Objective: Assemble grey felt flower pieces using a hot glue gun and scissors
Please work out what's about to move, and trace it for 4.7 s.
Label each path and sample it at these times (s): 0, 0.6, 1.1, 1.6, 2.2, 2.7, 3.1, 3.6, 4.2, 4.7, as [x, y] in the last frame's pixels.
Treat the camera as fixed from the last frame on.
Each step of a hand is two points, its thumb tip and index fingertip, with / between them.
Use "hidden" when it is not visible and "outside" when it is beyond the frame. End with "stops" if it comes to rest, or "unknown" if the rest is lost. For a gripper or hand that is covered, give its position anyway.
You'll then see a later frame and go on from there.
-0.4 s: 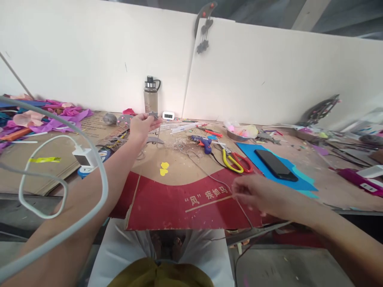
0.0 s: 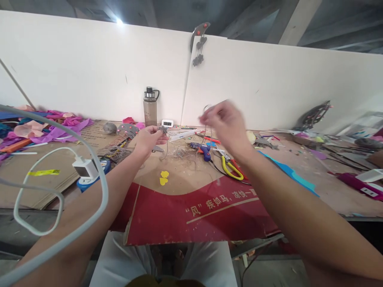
grey felt flower: [163, 130] [167, 131] [167, 129] [166, 128] [162, 124] [165, 125] [163, 122] [165, 125] [166, 125] [152, 122]
grey yarn strand: [196, 155] [186, 162] [183, 161] [183, 160] [175, 158] [174, 158] [174, 159] stops
scissors with yellow and red handles: [227, 162] [227, 161] [233, 158] [212, 156] [182, 154] [183, 153] [182, 153] [183, 151] [184, 152] [189, 162]
left hand: [165, 131]/[162, 132] [167, 134]/[164, 137] [168, 131]/[163, 136] [168, 131]/[162, 135] [165, 127]/[160, 131] [169, 128]/[165, 132] [167, 125]/[162, 130] [170, 128]/[166, 133] [169, 128]/[166, 131] [154, 125]/[151, 127]
right hand: [206, 121]/[207, 123] [231, 157]/[235, 162] [234, 166]/[233, 158] unknown

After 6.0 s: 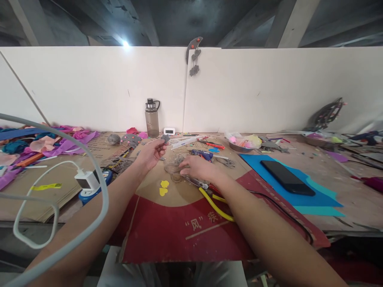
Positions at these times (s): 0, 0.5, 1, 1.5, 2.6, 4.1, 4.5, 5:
blue hot glue gun: [205, 155] [204, 154] [199, 148] [193, 139] [191, 140] hidden [192, 141] [192, 141]
right hand: [184, 168]/[182, 169] [202, 159]/[206, 161] unknown

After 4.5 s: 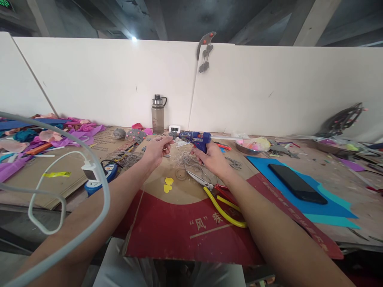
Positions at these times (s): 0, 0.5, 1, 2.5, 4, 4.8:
grey felt flower: [174, 136] [174, 136] [174, 136] [174, 136] [180, 139] [189, 144]
blue hot glue gun: [199, 138] [199, 138] [200, 138] [201, 138] [217, 153] hidden
left hand: [175, 137]/[171, 142] [176, 137]/[171, 141] [176, 138]/[171, 141] [175, 138]/[171, 141] [181, 140]/[176, 145] [190, 147]/[183, 150]
right hand: [194, 149]/[194, 148] [195, 149]/[194, 149] [194, 149]/[194, 146] [194, 149]/[195, 151] [192, 160]/[192, 148] [196, 148]/[193, 150]

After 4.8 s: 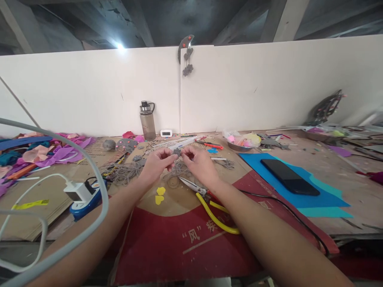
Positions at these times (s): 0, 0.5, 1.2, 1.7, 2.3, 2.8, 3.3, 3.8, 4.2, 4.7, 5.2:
left hand: [178, 155]/[172, 158] [172, 152]/[167, 156] [174, 153]/[174, 154] [181, 159]/[177, 161] [174, 150]/[174, 160] [179, 153]/[177, 158] [179, 157]/[177, 156] [180, 157]/[179, 159] [182, 158]/[178, 162] [174, 148]/[176, 156] [180, 159]/[175, 163]
right hand: [185, 155]/[183, 157] [192, 152]/[192, 154] [178, 157]/[183, 158] [177, 159]/[181, 159] [179, 152]/[177, 155] [178, 156]/[180, 155] [177, 158]/[181, 160] [178, 156]/[183, 159] [179, 157]/[183, 158] [179, 151]/[178, 157] [175, 158]/[176, 158]

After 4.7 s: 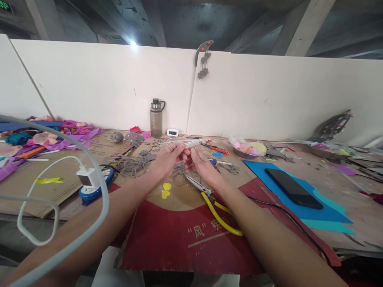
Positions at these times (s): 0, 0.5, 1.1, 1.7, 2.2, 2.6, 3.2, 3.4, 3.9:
left hand: [187, 144]/[187, 152] [190, 155]/[184, 160] [190, 149]/[187, 156] [188, 146]/[186, 156] [190, 150]/[188, 153] [189, 153]/[186, 151] [192, 154]/[188, 155] [192, 154]/[186, 157] [189, 148]/[188, 157]
right hand: [191, 148]/[187, 154] [186, 154]/[186, 155] [190, 149]/[187, 155] [192, 147]/[187, 152] [189, 153]/[189, 153] [188, 154]/[192, 157] [188, 152]/[191, 155] [187, 152]/[192, 154] [189, 149]/[191, 156]

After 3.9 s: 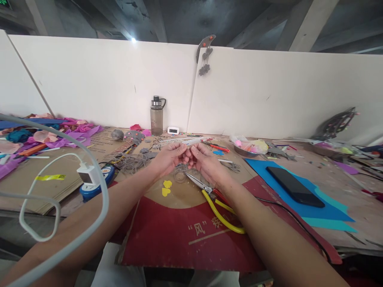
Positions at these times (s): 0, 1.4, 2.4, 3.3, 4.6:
left hand: [189, 146]/[189, 154] [190, 147]/[190, 152] [191, 145]/[189, 153] [189, 151]/[185, 147] [194, 152]/[189, 156]

